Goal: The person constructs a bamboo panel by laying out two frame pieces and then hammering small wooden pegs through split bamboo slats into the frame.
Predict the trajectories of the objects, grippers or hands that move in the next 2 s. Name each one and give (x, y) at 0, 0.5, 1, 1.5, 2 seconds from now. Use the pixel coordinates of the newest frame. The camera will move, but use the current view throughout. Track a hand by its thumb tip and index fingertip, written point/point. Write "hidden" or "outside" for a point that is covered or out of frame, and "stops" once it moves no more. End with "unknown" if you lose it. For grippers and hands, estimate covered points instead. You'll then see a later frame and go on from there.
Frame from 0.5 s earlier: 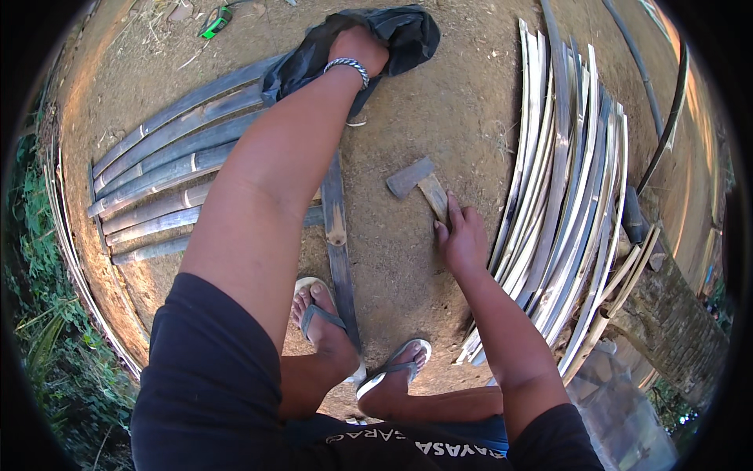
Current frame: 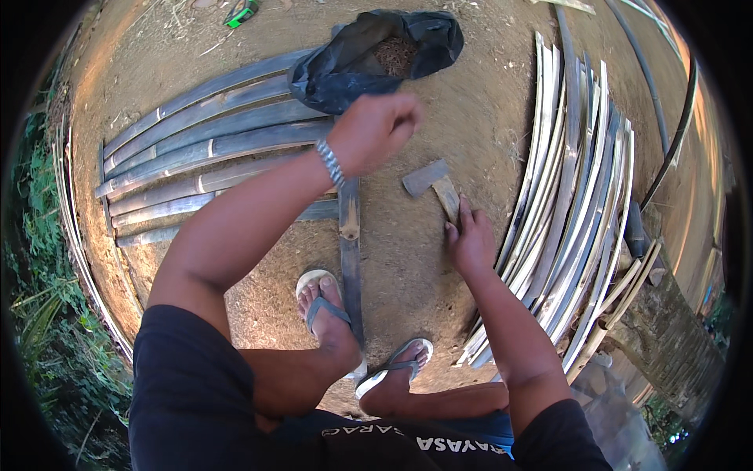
hatchet with wooden handle: (445, 197) (456, 201) (441, 228) stops
left hand: (413, 124)/(412, 117) (320, 217)/(322, 207) (353, 215)/(351, 210) (357, 208)/(354, 210) (359, 208)/(356, 209)
right hand: (449, 228)/(463, 197) (447, 225)/(461, 204) (433, 251)/(445, 230) stops

